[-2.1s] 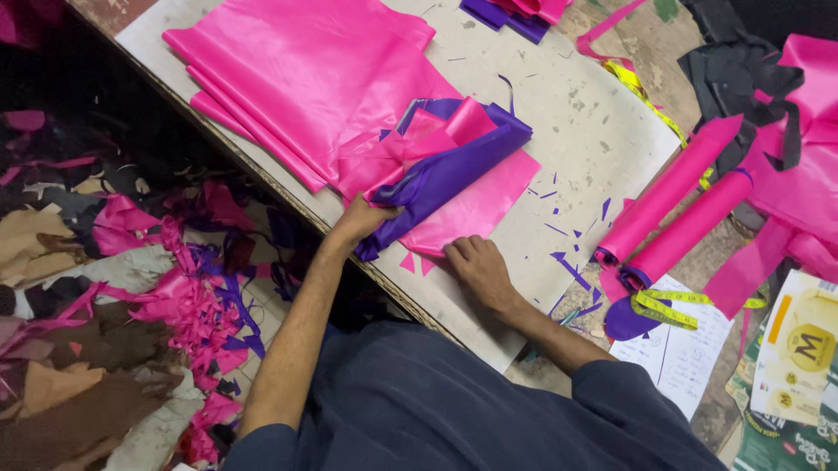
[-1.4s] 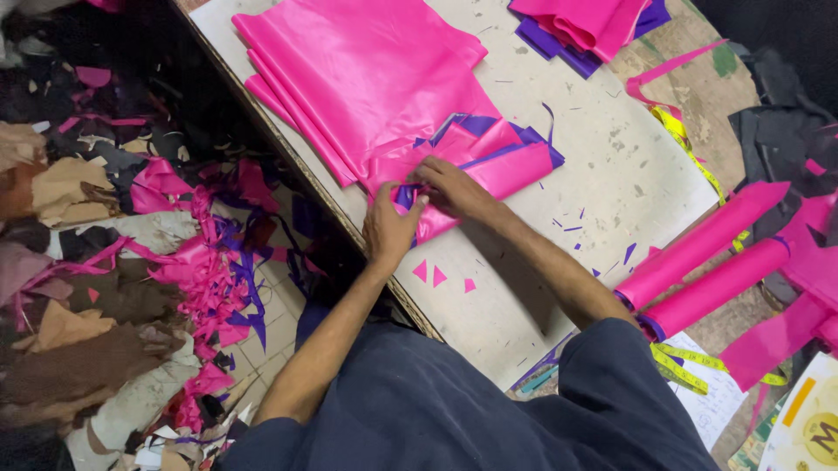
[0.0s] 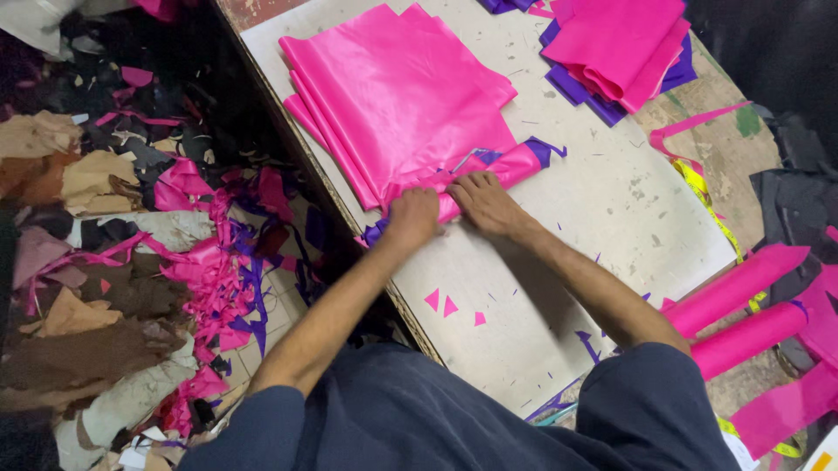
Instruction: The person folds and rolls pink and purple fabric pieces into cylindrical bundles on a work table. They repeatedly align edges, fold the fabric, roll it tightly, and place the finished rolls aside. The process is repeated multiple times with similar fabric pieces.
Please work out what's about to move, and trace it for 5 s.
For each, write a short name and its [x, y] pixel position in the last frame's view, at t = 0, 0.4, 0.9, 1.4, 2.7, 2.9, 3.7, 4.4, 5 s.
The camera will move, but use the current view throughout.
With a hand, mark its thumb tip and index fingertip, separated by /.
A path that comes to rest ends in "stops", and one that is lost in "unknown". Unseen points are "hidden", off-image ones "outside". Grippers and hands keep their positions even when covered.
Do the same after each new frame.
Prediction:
pink and purple fabric bundle: [461, 187] [444, 172] [443, 165] [434, 134] [390, 68] [387, 68] [353, 22] [531, 249] [745, 381]
pink fabric sheet: [399, 105] [398, 100] [403, 97] [399, 94] [387, 75] [387, 74] hidden hidden hidden
left hand: [448, 223]/[430, 198] [442, 197]/[433, 170] [424, 195]/[418, 180] [397, 174]/[391, 139] [354, 94]/[345, 69] [339, 79]/[332, 47] [344, 19]/[358, 24] [529, 293]/[528, 282] [499, 371]/[528, 341]
right hand: [457, 210]/[445, 182] [440, 198]/[427, 158] [431, 187]/[420, 152] [407, 157]/[403, 131] [368, 87]/[367, 57] [374, 107]/[367, 69] [357, 21]/[346, 1] [469, 316]/[529, 304] [727, 376]/[792, 380]

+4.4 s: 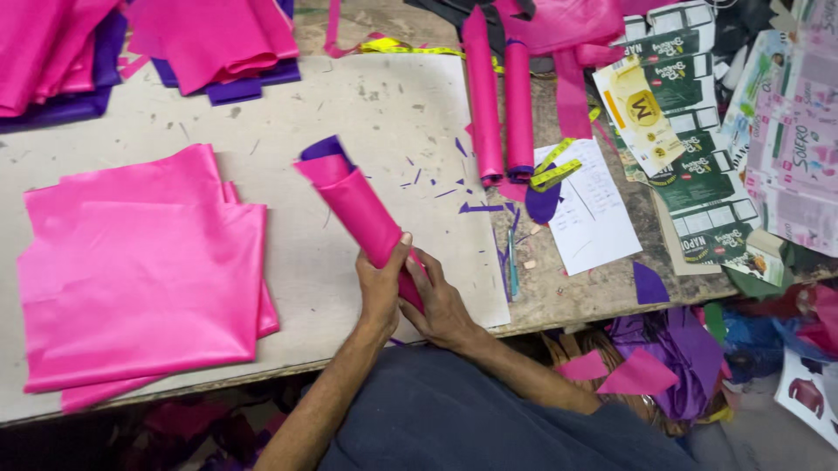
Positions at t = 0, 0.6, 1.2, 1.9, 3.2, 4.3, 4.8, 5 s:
pink and purple fabric bundle: [364, 216] [539, 108] [530, 105] stops
pink and purple fabric bundle: [216, 42] [216, 42] [216, 42] [216, 42] [216, 42] outside [246, 102] [329, 134]
pink fabric sheet: [141, 281] [141, 281] [141, 281] [93, 237] [229, 237] [164, 244] stops
left hand: [401, 238]/[392, 231] [452, 295]/[440, 257] [204, 343]/[147, 367] [74, 313]/[46, 292] [56, 374]/[65, 339] [190, 29]/[190, 29] [201, 79]/[230, 73] [309, 145]/[300, 128]
right hand: [397, 297]/[409, 245] [528, 117]/[549, 79] [310, 260]/[271, 261] [158, 195]/[137, 194] [382, 266]/[389, 217] [242, 70]/[210, 26] [288, 116]/[261, 115] [375, 199]/[372, 196]

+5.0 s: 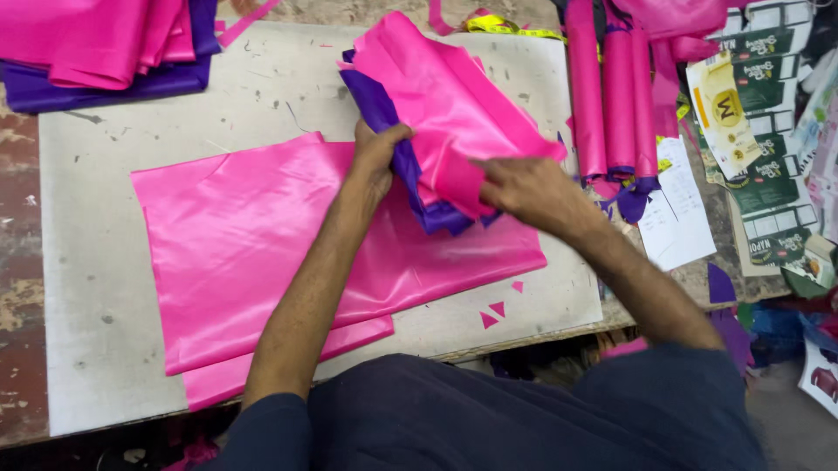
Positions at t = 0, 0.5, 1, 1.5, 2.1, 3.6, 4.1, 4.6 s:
pink and purple fabric bundle: [439, 120] [463, 206] [438, 201] [426, 207] [402, 207] [381, 212] [352, 207] [334, 208]
pink fabric sheet: [314, 249] [314, 249] [314, 249] [314, 249] [314, 249] [314, 249] [284, 268] [257, 279]
left hand: [410, 129]/[396, 108] [431, 201]/[386, 162] [517, 291]/[486, 241] [465, 250]/[456, 254] [445, 237]/[437, 235] [396, 229]/[362, 241] [364, 243]/[357, 245] [356, 278]/[345, 264]
right hand: [492, 195]/[489, 192] [506, 284]/[515, 237] [516, 246]/[507, 235] [502, 244]/[484, 234] [430, 206]/[418, 210] [406, 219]/[382, 219] [361, 216]/[342, 225] [337, 247]/[307, 239]

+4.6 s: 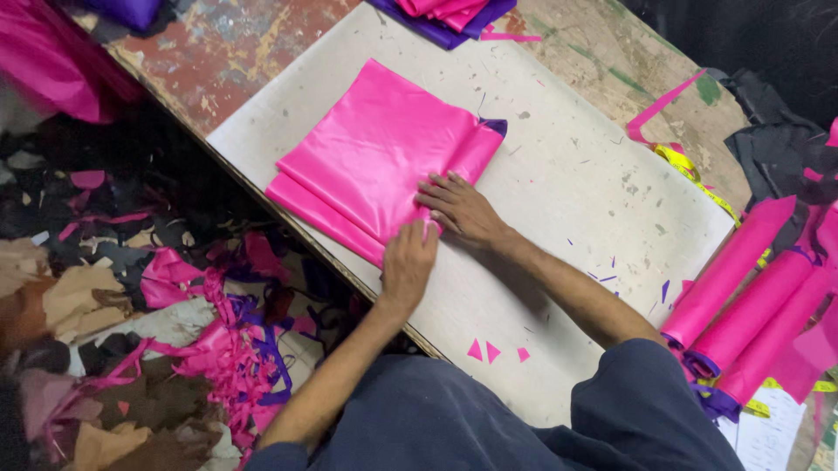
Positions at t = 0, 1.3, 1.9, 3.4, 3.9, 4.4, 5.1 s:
pink and purple fabric bundle: [452, 186] [362, 130] [341, 130] [675, 400] [725, 366] [830, 334] [810, 358]
pink fabric sheet: [377, 150] [334, 120] [328, 127] hidden hidden hidden hidden
left hand: [422, 238]/[424, 219] [370, 215]/[361, 184] [348, 185]/[333, 141] [575, 431]/[570, 395] [598, 446]/[598, 404] [430, 268]/[408, 248] [392, 249]/[332, 239]
right hand: [429, 215]/[417, 192] [307, 112]/[296, 95] [375, 251]/[376, 227] [587, 402]/[584, 377] [659, 373]/[715, 369] [770, 333]/outside [483, 249]/[494, 212]

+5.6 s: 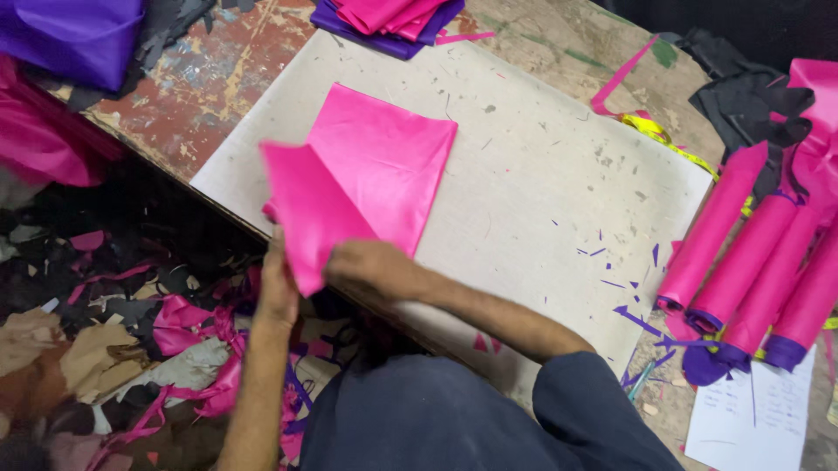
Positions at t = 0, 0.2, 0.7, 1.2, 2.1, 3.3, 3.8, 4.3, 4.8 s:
pink and purple fabric bundle: [386, 20] [386, 20] [386, 20] [386, 20] outside [397, 196] [411, 193] [421, 200] [418, 193]
pink fabric sheet: [360, 183] [344, 206] [353, 211] [446, 179] [439, 172] [492, 131] stops
left hand: [291, 237]/[302, 226] [276, 265]/[267, 250] [251, 262]/[251, 252] [363, 242]/[362, 243] [359, 241]/[362, 241] [376, 237]/[371, 223] [378, 219]/[401, 214] [404, 204]/[421, 205] [396, 217]/[420, 186]
right hand: [351, 270]/[331, 261] [360, 224]/[352, 199] [507, 130]/[506, 125] [487, 75]/[480, 24] outside [415, 286]/[416, 253] [438, 262]/[447, 243] [401, 235]/[435, 215] [409, 224]/[447, 217]

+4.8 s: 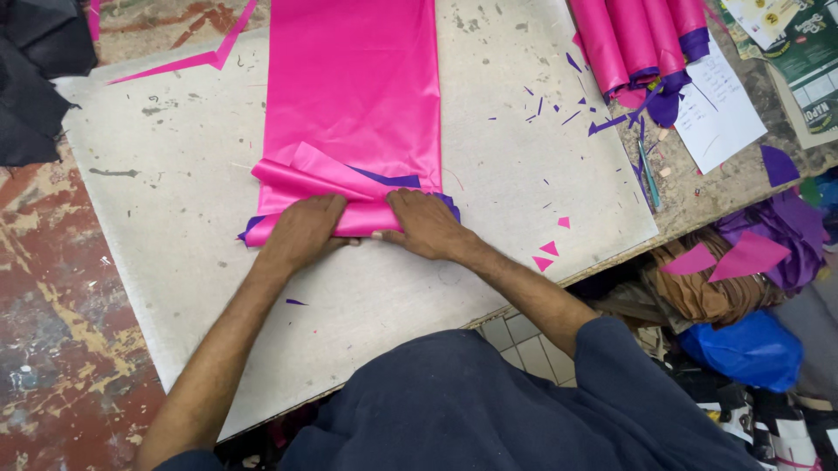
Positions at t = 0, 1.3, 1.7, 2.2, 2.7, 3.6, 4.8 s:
pink and purple fabric bundle: [351, 209] [355, 174] [356, 162] [358, 132] [343, 110] [344, 68] [473, 200]
pink fabric sheet: [354, 92] [356, 74] [351, 67] [348, 46] [342, 33] [333, 11] hidden
left hand: [358, 246]/[342, 201] [367, 178]/[351, 162] [360, 127]/[351, 129] [368, 92]/[352, 105] [382, 78]/[366, 90] [389, 33]/[382, 37] [472, 222]/[470, 196]
right hand: [376, 241]/[393, 200] [384, 189]/[381, 158] [382, 179]/[374, 149] [386, 148]/[382, 115] [395, 110]/[390, 97] [404, 92]/[397, 52] [495, 200]/[465, 169]

